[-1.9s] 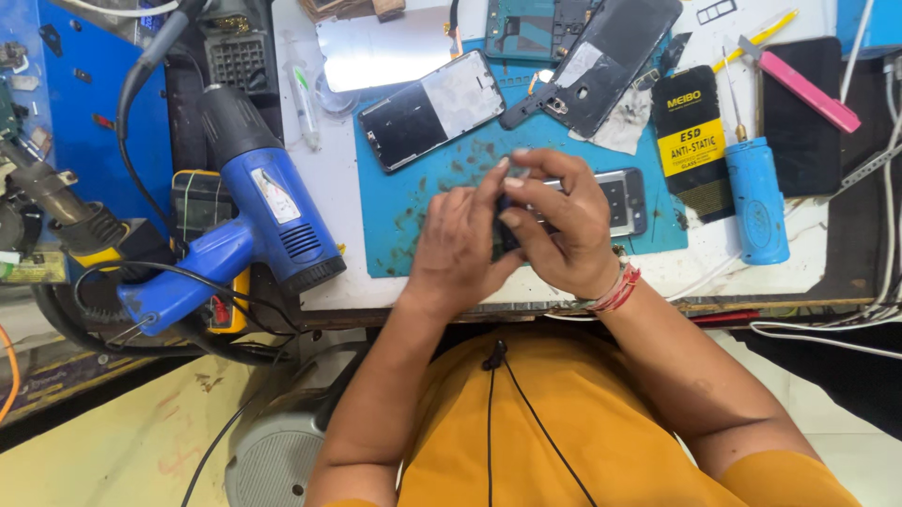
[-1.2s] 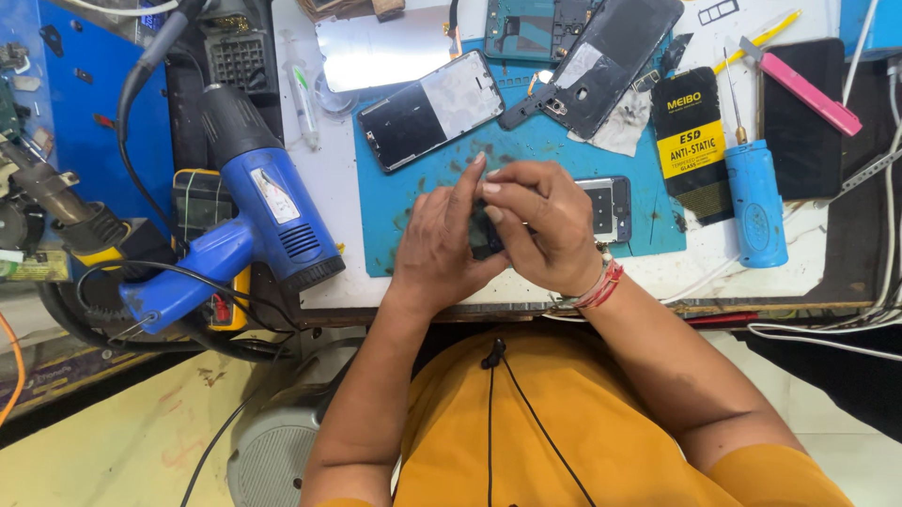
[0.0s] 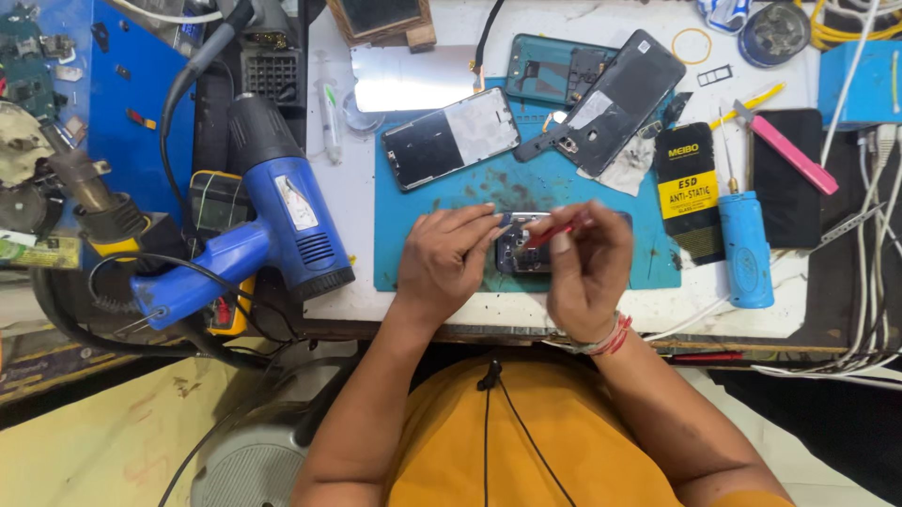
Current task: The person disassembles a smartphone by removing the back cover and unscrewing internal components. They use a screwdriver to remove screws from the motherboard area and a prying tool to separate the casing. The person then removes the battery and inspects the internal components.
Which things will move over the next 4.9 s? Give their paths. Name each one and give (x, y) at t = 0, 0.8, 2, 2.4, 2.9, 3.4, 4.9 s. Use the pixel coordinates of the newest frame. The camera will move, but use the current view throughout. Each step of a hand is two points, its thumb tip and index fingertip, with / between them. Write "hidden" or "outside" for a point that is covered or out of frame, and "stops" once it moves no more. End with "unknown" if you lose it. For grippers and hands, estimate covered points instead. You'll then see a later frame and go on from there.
red precision screwdriver: (550, 232) hidden hidden hidden (536, 235) (577, 245) (672, 232)
left hand: (495, 233)/(500, 219) (493, 248)/(500, 225) (498, 293)/(481, 214) (503, 282)/(486, 213) (504, 274)/(501, 244) (489, 261)/(493, 242) (558, 286)/(542, 214)
right hand: (561, 242)/(589, 209) (493, 266)/(484, 256) (512, 254)/(500, 241) (507, 254)/(496, 240) (543, 242)/(565, 210) (587, 252)/(614, 227) (676, 237)/(716, 226)

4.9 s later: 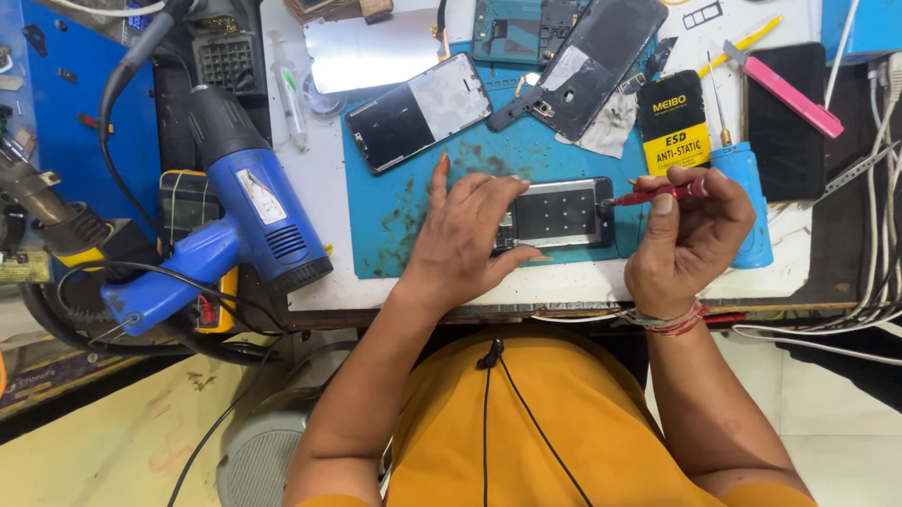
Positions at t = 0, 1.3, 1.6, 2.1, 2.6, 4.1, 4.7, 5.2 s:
red precision screwdriver: (660, 193) (620, 195) (615, 194) (620, 188) (659, 179) (601, 188) (601, 188) (667, 134)
smartphone body with white battery: (547, 215) (526, 219) (530, 219) (529, 220) (529, 220) (523, 223) (528, 242) (504, 237)
dark blue phone housing frame: (547, 215) (526, 219) (530, 219) (529, 220) (529, 220) (523, 223) (528, 242) (504, 237)
left hand: (543, 259)/(520, 184) (567, 254)/(571, 208) (566, 257)/(575, 208) (566, 258)/(572, 210) (570, 259)/(572, 205) (392, 243)/(385, 223) (510, 270)/(521, 238) (517, 246)/(521, 226)
right hand: (665, 197)/(706, 182) (621, 199)/(651, 180) (634, 194)/(651, 165) (640, 185)/(662, 154) (666, 181)/(715, 156) (543, 267)/(550, 196) (554, 282)/(568, 246) (653, 173)/(666, 160)

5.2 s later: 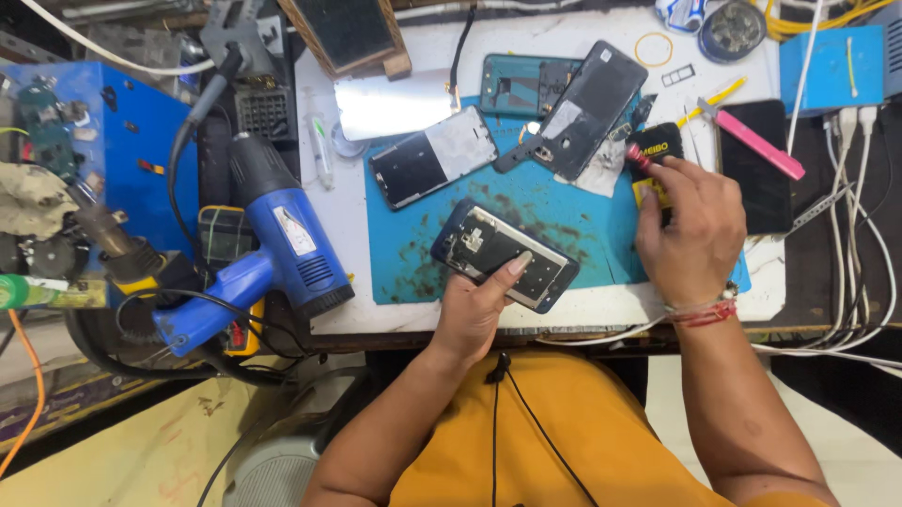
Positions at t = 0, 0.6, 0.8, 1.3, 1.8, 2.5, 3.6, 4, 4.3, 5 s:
red precision screwdriver: (645, 165) (697, 130) stops
smartphone body with white battery: (505, 256) (523, 262) (521, 264) (517, 272) (509, 273) (538, 237) (550, 249) (546, 252) (541, 251) (524, 233)
dark blue phone housing frame: (505, 256) (523, 262) (521, 264) (517, 272) (509, 273) (538, 237) (550, 249) (546, 252) (541, 251) (524, 233)
left hand: (517, 265)/(520, 246) (524, 277)/(517, 257) (526, 280)/(516, 260) (531, 284)/(519, 268) (534, 285)/(526, 266) (407, 246)/(521, 215) (524, 221)/(578, 239) (528, 222)/(579, 246) (520, 217)/(577, 236) (481, 194)/(549, 194)
right hand: (638, 197)/(649, 186) (569, 263)/(600, 254) (568, 264)/(597, 256) (574, 272)/(589, 262) (562, 280)/(564, 270) (600, 237)/(611, 211) (572, 234)/(598, 208) (581, 238)/(607, 213) (578, 237)/(609, 210) (546, 190)/(568, 185)

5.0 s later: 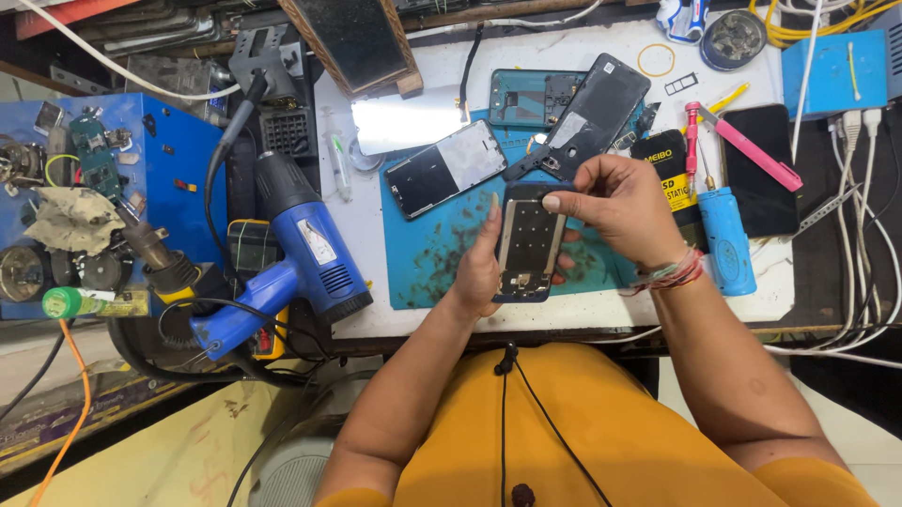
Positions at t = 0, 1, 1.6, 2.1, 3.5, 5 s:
smartphone body with white battery: (533, 242) (521, 236) (513, 248) (499, 231) (500, 230) (521, 244)
dark blue phone housing frame: (533, 242) (521, 236) (513, 248) (499, 231) (500, 230) (531, 236)
left hand: (491, 206)/(556, 205) (477, 208)/(531, 200) (457, 190)/(538, 197) (430, 183)/(516, 182) (383, 244)/(473, 179) (498, 225)/(504, 183)
right hand: (554, 201)/(575, 196) (537, 234)/(550, 216) (534, 250)/(554, 255) (538, 267)/(550, 269) (561, 243)/(567, 237) (527, 291)/(541, 237)

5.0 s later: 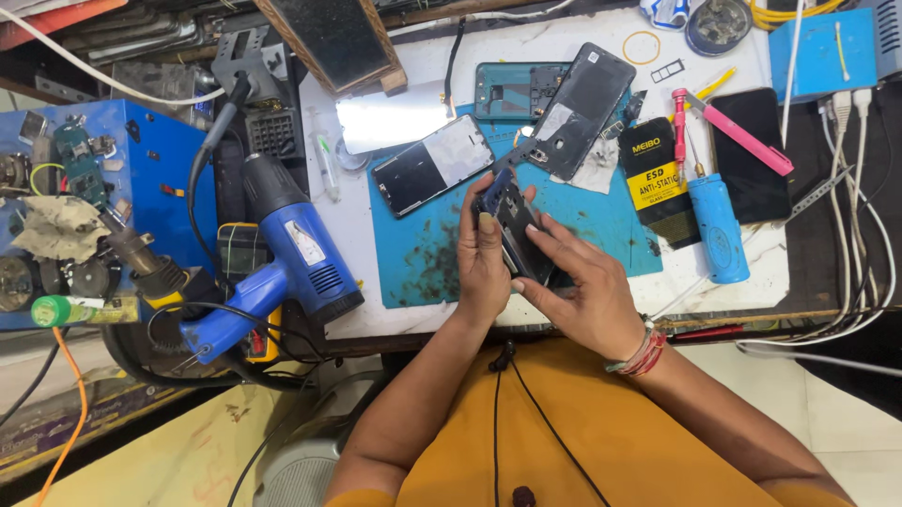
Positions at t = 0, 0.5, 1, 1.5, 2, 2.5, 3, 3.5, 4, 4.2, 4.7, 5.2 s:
smartphone body with white battery: (510, 239) (506, 243) (515, 239) (536, 248) (562, 254) (519, 258) (520, 254) (539, 258) (539, 266) stops
dark blue phone housing frame: (520, 231) (531, 234) (532, 228) (536, 246) (562, 253) (520, 257) (522, 250) (539, 254) (586, 209) (586, 201) (581, 203) (576, 199)
black and silver opened phone: (433, 165) (433, 165) (433, 165) (433, 165) (433, 165) (433, 165) (433, 165) (433, 165) (430, 163) (430, 158) (394, 143) (415, 151)
small SIM card tray: hidden hidden hidden hidden (598, 193) (619, 174) (610, 173) (610, 173) (610, 173) hidden hidden hidden
left hand: (486, 221)/(492, 180) (510, 232)/(489, 179) (485, 213)/(490, 179) (468, 204)/(516, 176) (503, 189)/(563, 177) (460, 207)/(515, 183) (453, 231)/(487, 197) (426, 256)/(436, 228) (435, 196)/(410, 155) (428, 187)/(413, 161) (352, 153)/(378, 149) (378, 172)/(399, 166)
right hand: (518, 287)/(530, 232) (538, 279)/(538, 229) (525, 277)/(537, 228) (567, 213)/(575, 175) (618, 201)/(601, 192) (617, 201)/(627, 175) (529, 306)/(533, 241) (574, 299)/(551, 249) (624, 215)/(625, 198) (627, 211)/(628, 187) (607, 217)/(621, 190) (598, 215)/(617, 191)

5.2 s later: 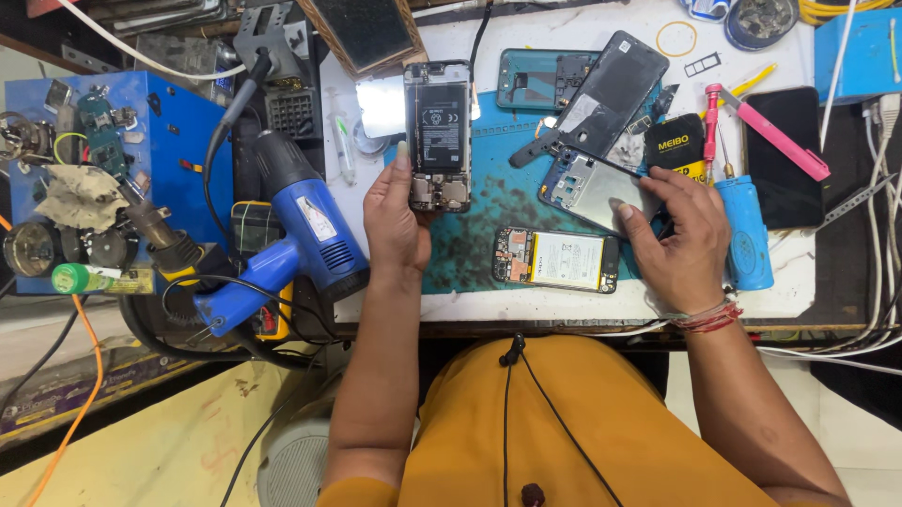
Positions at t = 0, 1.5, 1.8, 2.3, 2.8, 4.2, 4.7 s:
black and silver opened phone: (438, 135) (448, 177) (450, 183) (437, 189) stops
black phone back cover: (610, 99) (610, 99) (610, 99) (618, 102) (644, 117) (631, 112) (631, 112)
teal phone housing frame: (555, 80) (555, 80) (555, 80) (555, 80) (555, 80) (539, 84) (536, 87)
left hand: (400, 154)/(422, 150) (407, 170)/(423, 159) (419, 171)/(417, 166) (573, 117)/(565, 117) (574, 139)/(590, 129) (556, 102)/(522, 56) (545, 99)/(519, 64)

